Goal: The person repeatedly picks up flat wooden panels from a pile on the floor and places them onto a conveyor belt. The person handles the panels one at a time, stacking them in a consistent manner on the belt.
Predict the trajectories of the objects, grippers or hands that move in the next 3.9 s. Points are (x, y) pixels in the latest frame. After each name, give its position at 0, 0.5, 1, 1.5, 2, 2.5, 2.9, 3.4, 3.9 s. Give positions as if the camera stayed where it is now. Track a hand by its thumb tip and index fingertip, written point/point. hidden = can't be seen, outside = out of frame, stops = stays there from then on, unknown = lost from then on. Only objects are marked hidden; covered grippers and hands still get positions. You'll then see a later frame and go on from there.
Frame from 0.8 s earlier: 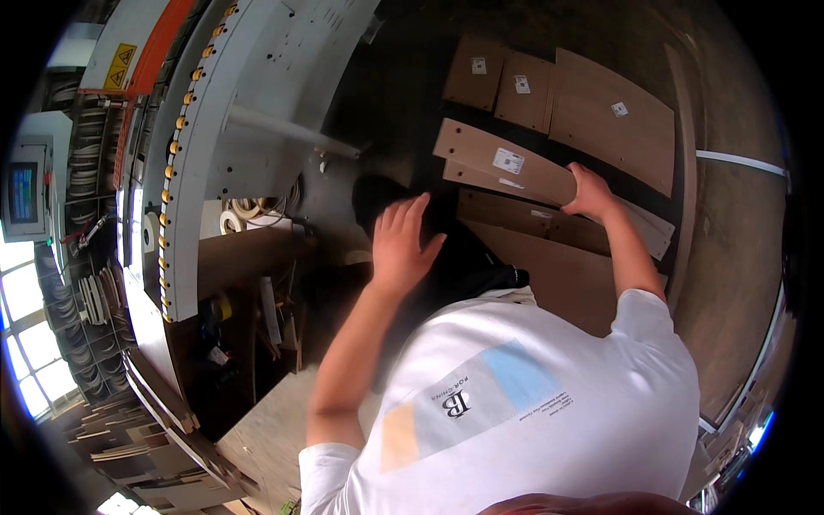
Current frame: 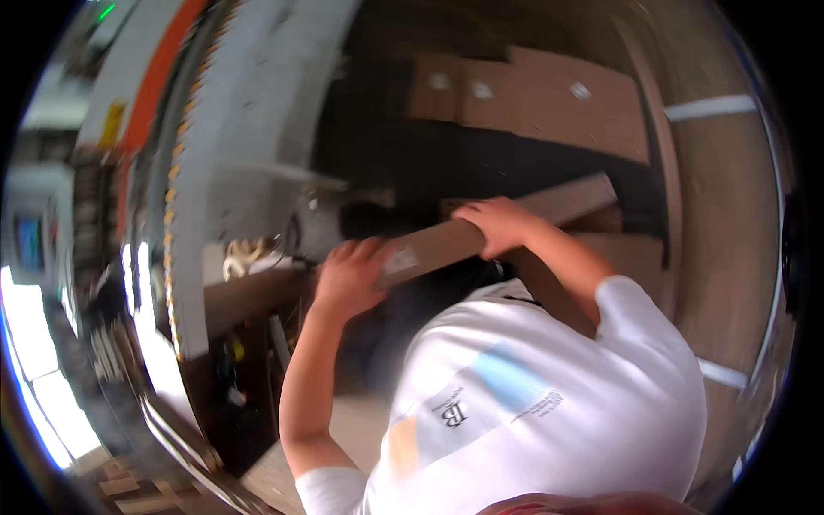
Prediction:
long narrow wooden panels with white label: (487, 232) (426, 296) (193, 396) (209, 506) (195, 495) (193, 479) (185, 472) (178, 452) hidden
left hand: (380, 290)/(395, 242) (387, 345)/(392, 307) (338, 442)/(291, 438) (284, 514)/outside outside/(227, 513) (242, 501)/(234, 505) (215, 491)/(206, 496) (334, 333)/(325, 321) (360, 317)/(354, 310)
right hand: (485, 253)/(459, 219) (473, 268)/(433, 245) (308, 375)/(278, 387) (373, 296)/(358, 291) (396, 290)/(384, 288) (395, 287)/(384, 284) (383, 276)/(376, 269) (529, 214)/(542, 209) (512, 220)/(537, 213)

